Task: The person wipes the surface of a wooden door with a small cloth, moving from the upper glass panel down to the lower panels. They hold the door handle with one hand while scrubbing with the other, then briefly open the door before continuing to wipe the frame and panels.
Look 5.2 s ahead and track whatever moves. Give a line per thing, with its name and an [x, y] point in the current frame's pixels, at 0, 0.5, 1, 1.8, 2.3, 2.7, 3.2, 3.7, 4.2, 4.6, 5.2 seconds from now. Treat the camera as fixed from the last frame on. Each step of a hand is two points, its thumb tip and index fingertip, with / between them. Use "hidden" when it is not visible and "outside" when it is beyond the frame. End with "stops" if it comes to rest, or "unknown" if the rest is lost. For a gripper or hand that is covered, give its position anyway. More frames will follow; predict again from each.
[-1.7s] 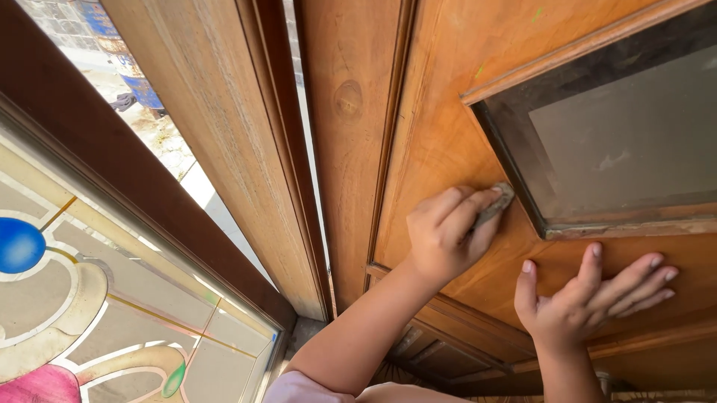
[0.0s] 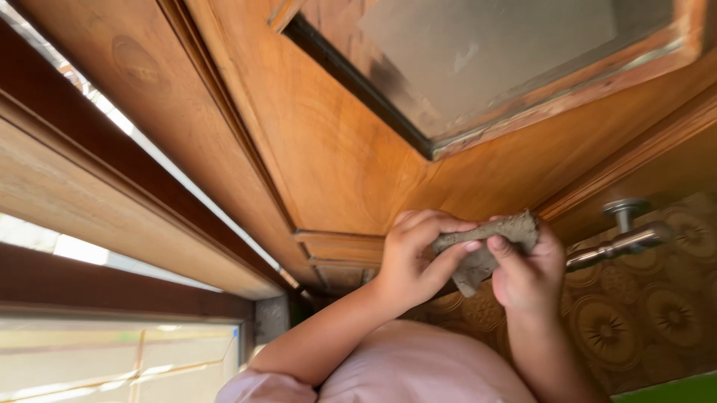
small gray-brown cloth: [488, 244] [575, 144] outside outside outside outside [538, 172] [467, 175] [561, 155] [442, 190] [423, 190]
left hand: [473, 247]/[467, 226] [409, 156]/[369, 118] [408, 165]/[367, 128] [405, 168]/[365, 129] [403, 170]/[364, 132] [405, 171]/[364, 134] [402, 171]/[359, 135] [403, 172]/[361, 135] [404, 172]/[364, 137] [393, 177]/[368, 136] [348, 184]/[329, 146]

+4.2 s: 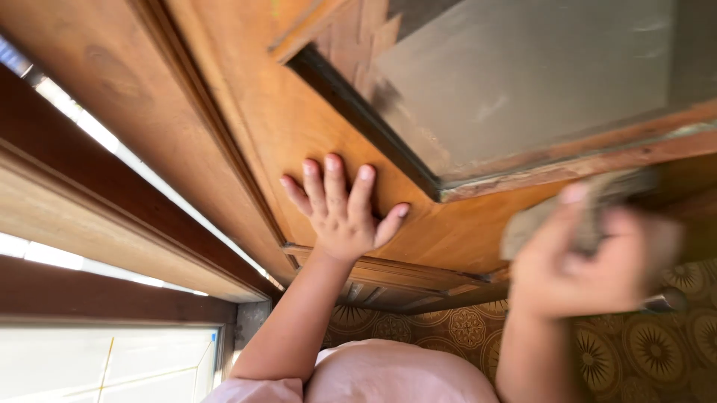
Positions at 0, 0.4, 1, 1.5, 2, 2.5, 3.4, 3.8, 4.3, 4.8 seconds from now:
small gray-brown cloth: [577, 210] [444, 230] [424, 228] [380, 270] [432, 253] [516, 265] [663, 237] [512, 269] [529, 239] [418, 274]
left hand: [405, 203]/[366, 164] [393, 206]/[370, 161] [344, 206]/[327, 165] [353, 208]/[320, 168] [398, 222]/[379, 186] [395, 221]/[373, 186] [371, 232]/[349, 204] [372, 231]/[350, 202] [375, 243]/[352, 213] [356, 265]/[345, 232]
right hand: [562, 195]/[580, 215] [467, 233]/[464, 217] [417, 233]/[403, 223] [374, 274]/[373, 267] [418, 254]/[418, 247] [497, 264]/[501, 265] [638, 248]/[642, 227] [494, 270]/[491, 264] [503, 255]/[494, 242] [401, 283]/[395, 275]

